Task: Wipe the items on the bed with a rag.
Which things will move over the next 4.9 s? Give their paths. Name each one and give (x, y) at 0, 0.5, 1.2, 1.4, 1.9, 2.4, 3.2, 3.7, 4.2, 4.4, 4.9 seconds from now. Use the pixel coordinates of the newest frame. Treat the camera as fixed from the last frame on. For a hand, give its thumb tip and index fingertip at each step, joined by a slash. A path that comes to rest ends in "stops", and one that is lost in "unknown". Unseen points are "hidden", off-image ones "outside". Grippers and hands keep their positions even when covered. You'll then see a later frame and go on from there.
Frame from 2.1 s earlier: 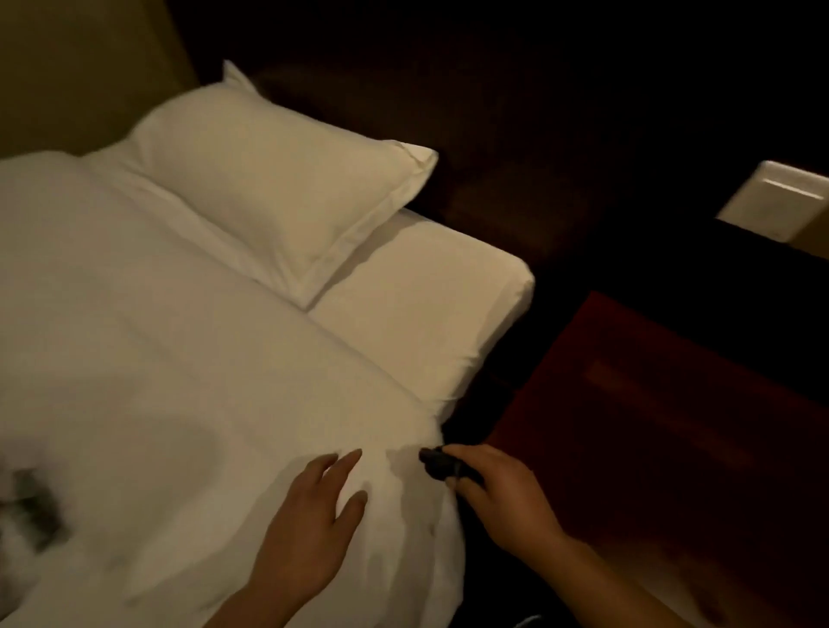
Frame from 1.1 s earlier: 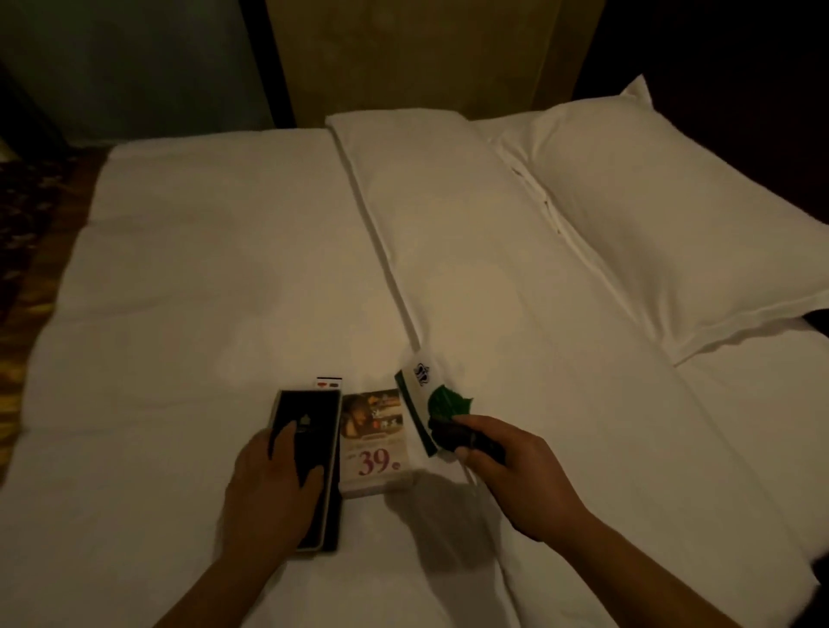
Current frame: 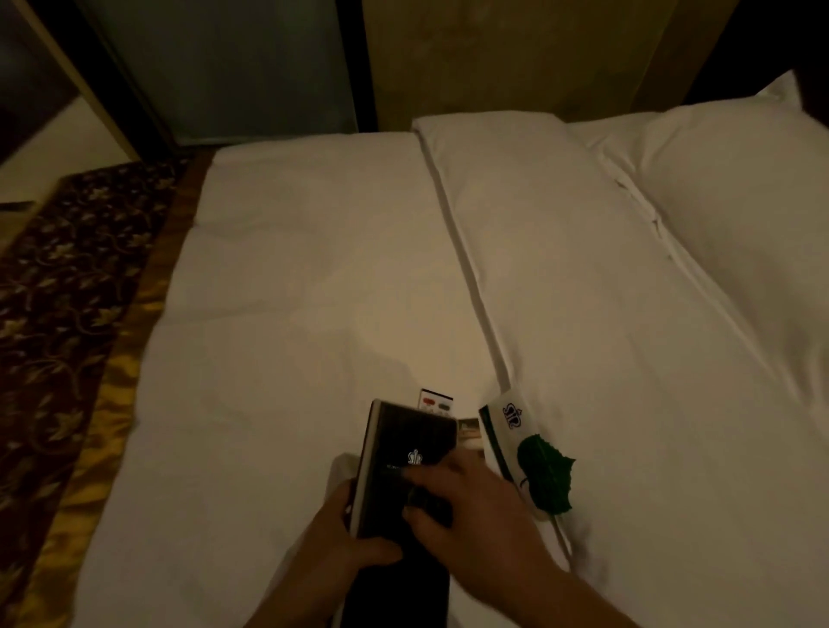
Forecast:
dark rag: (421, 499) (385, 496) (365, 468) (358, 572) (489, 440) (414, 538) (432, 425) (366, 556) (429, 477) (437, 488) (492, 492)
black leather folder with white remote: (402, 511) (377, 519) (373, 494) (378, 480) (385, 503) (378, 491) (386, 503) (380, 463) (360, 481) (319, 474) (291, 488)
left hand: (393, 568)/(388, 485) (374, 549)/(383, 472) (353, 450)/(389, 462) (355, 447)/(388, 462) (380, 471)/(389, 462) (374, 448)/(414, 463) (369, 525)/(402, 507) (370, 455)/(411, 469) (341, 466)/(376, 469) (344, 491)/(330, 439) (365, 494)/(351, 478)
right hand: (400, 513)/(394, 464) (371, 500)/(366, 453) (348, 481)/(350, 437) (337, 623)/(329, 576) (465, 432)/(467, 408) (401, 478)/(401, 447) (413, 428)/(424, 395) (355, 588)/(352, 537) (418, 482)/(421, 450) (423, 489)/(427, 457) (473, 484)/(475, 456)

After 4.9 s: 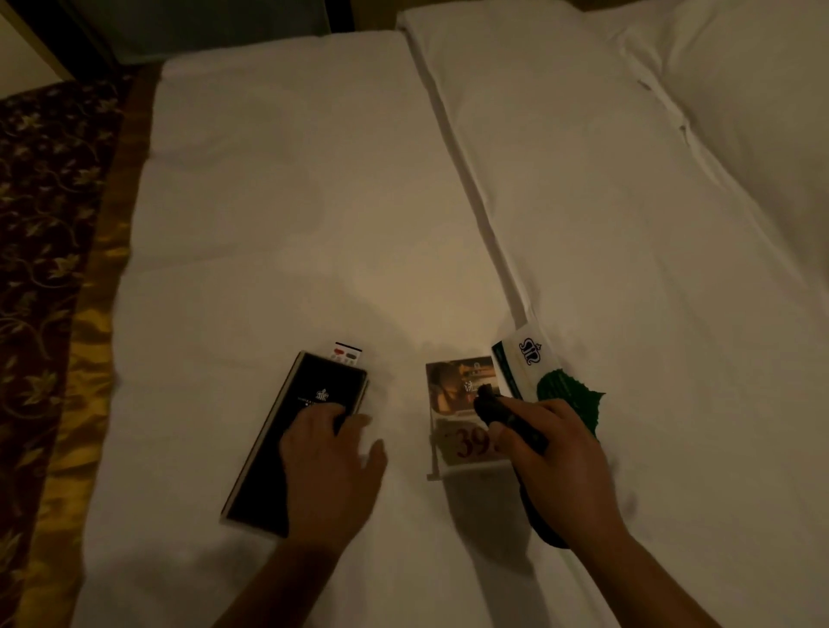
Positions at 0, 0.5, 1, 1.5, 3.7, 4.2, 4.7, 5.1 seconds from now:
dark rag: (518, 434) (557, 437) (463, 485) (454, 518) (436, 537) (449, 552) (544, 479) (588, 491)
acrylic advertising stand marked 39: (464, 417) (487, 411) (478, 466) (432, 486) hidden hidden (450, 443) (477, 421)
left hand: (378, 442)/(361, 426) (460, 409)/(466, 409) (419, 426)/(475, 445) (385, 412)/(440, 436) unknown
right hand: (497, 426)/(497, 397) (538, 431)/(535, 401) (455, 498)/(451, 452) (444, 539)/(433, 510) (423, 538)/(404, 509) (441, 566)/(425, 536) (509, 472)/(496, 444) (565, 447)/(566, 427)

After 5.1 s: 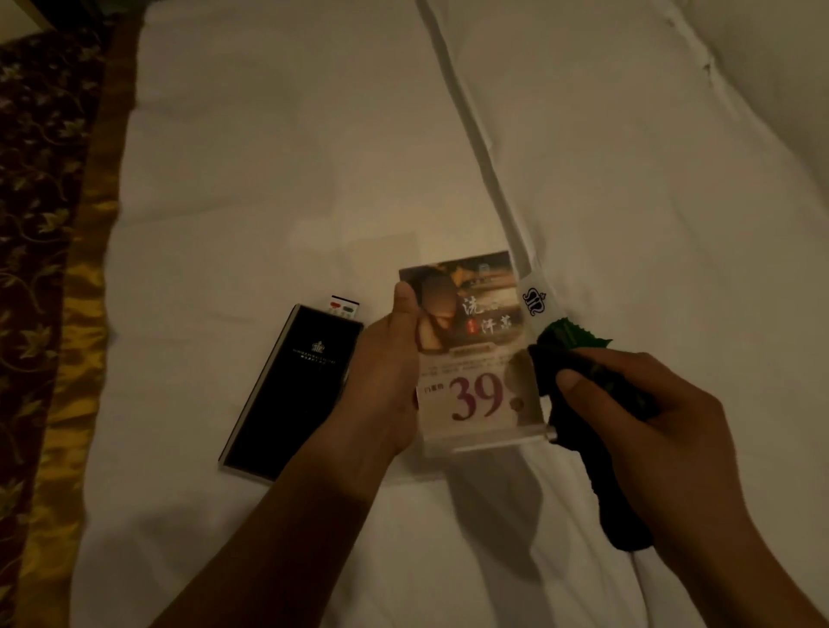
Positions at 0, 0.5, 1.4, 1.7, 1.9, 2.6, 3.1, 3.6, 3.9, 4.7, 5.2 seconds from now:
dark rag: (589, 421) (521, 399) (580, 425) (609, 417) (622, 409) (584, 423) (577, 384) (559, 387) (517, 458) (504, 456) (603, 412)
acrylic advertising stand marked 39: (471, 352) (444, 328) (405, 373) (396, 386) stops
white sign with green leaf: (552, 321) (552, 321) (552, 321) (552, 321) (577, 317) (555, 363) (573, 379) (568, 388) (540, 370) (567, 389) (548, 433)
left hand: (406, 288)/(451, 318) (382, 263)/(424, 288) (413, 389)/(407, 365) (530, 357)/(507, 368) (534, 342)/(541, 365) (500, 385)/(506, 365) (493, 373)/(531, 375) (493, 371)/(529, 374) (466, 354)/(503, 361) (485, 390)/(514, 391) (476, 400)/(503, 399)
right hand: (566, 378)/(568, 356) (508, 418)/(498, 384) (561, 435)/(550, 408) (587, 426)/(580, 401) (605, 414)/(592, 392) (584, 437)/(580, 405) (560, 374)/(562, 343) (538, 360)/(538, 328) (508, 488)/(495, 446) (490, 479)/(473, 444) (574, 386)/(565, 361)

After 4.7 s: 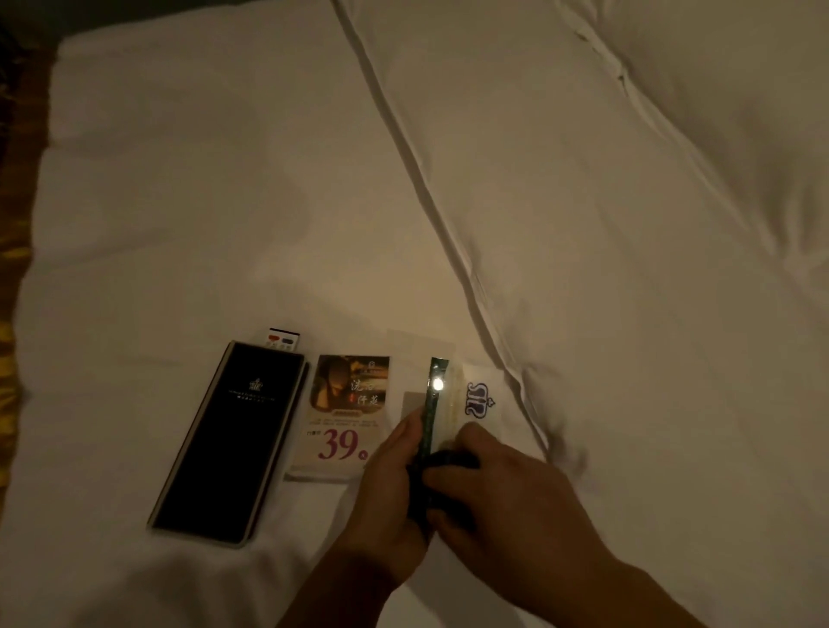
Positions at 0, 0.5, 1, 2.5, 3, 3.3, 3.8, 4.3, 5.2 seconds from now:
dark rag: (440, 486) (538, 425) hidden hidden hidden hidden (493, 534) (514, 612) outside
white sign with green leaf: (464, 421) (455, 469) hidden hidden hidden hidden (395, 471) (385, 481) outside
right hand: (426, 512)/(409, 476) (508, 402)/(499, 376) unknown

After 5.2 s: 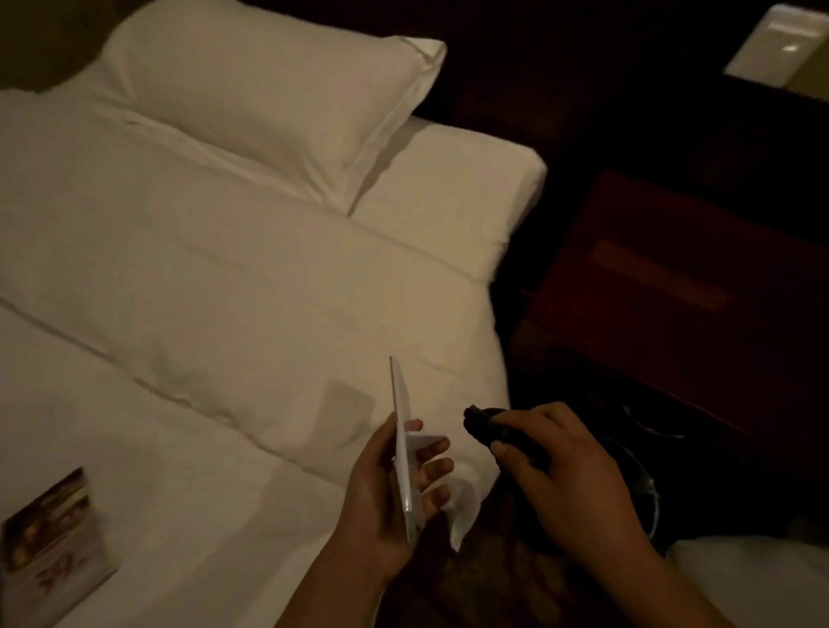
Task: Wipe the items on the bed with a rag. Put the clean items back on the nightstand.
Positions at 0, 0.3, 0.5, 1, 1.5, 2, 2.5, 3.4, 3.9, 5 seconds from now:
dark rag: (505, 438) (756, 449) outside outside outside outside outside outside outside hidden
white sign with green leaf: (405, 451) (523, 438) (570, 424) (628, 376) (652, 312) (699, 269) (711, 268) (704, 258) stops
left hand: (406, 422)/(436, 423) (560, 399)/(576, 408) (610, 382)/(646, 403) (693, 338)/(704, 366) (688, 262)/(717, 293) (680, 261)/(667, 263) (661, 309)/(652, 287) (676, 276)/(649, 243) (583, 293)/(553, 261) (104, 550)/(57, 524)
right hand: (495, 447)/(488, 416) (697, 448)/(692, 423) (813, 449)/(810, 427) outside (811, 269)/(774, 284) (772, 249)/(759, 248) (777, 253)/(766, 253) (751, 256)/(754, 225) (649, 272)/(633, 237) (124, 498)/(110, 460)

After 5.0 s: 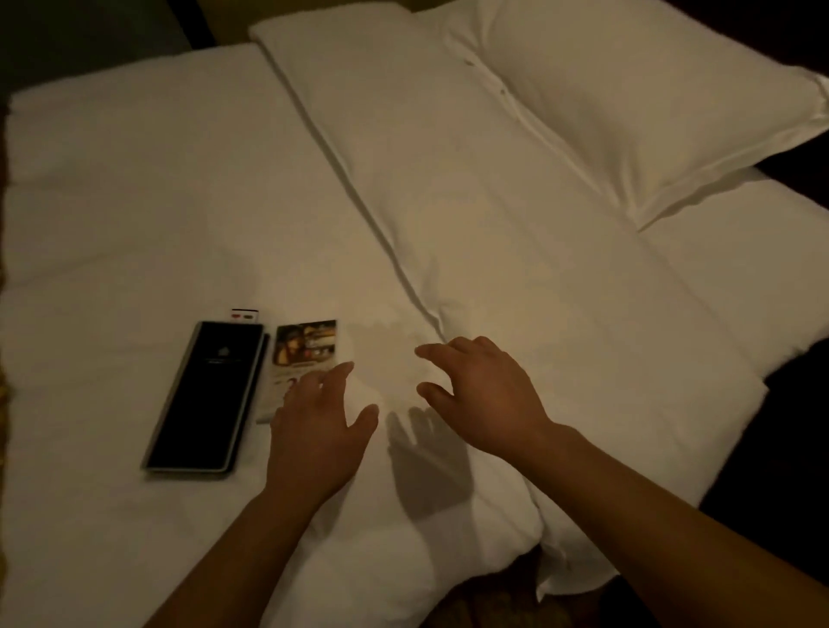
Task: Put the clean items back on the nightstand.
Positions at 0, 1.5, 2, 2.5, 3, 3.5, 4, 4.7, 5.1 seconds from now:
black leather folder with white remote: (207, 396) (201, 375) (248, 387) (247, 392) (293, 367) (614, 389) outside outside outside
acrylic advertising stand marked 39: (302, 363) (310, 360) (353, 364) (352, 354) (426, 327) (761, 378) outside outside outside
left hand: (373, 404)/(347, 361) (249, 411)/(216, 336) (283, 403)/(211, 342) (269, 391)/(253, 380) (302, 365)/(290, 350) (573, 385)/(542, 355) (827, 451)/(765, 406) outside outside
right hand: (419, 380)/(415, 342) (332, 371)/(342, 364) (374, 376)/(382, 369) (373, 369)/(379, 362) (447, 347)/(454, 343) (761, 406)/(773, 404) outside outside outside

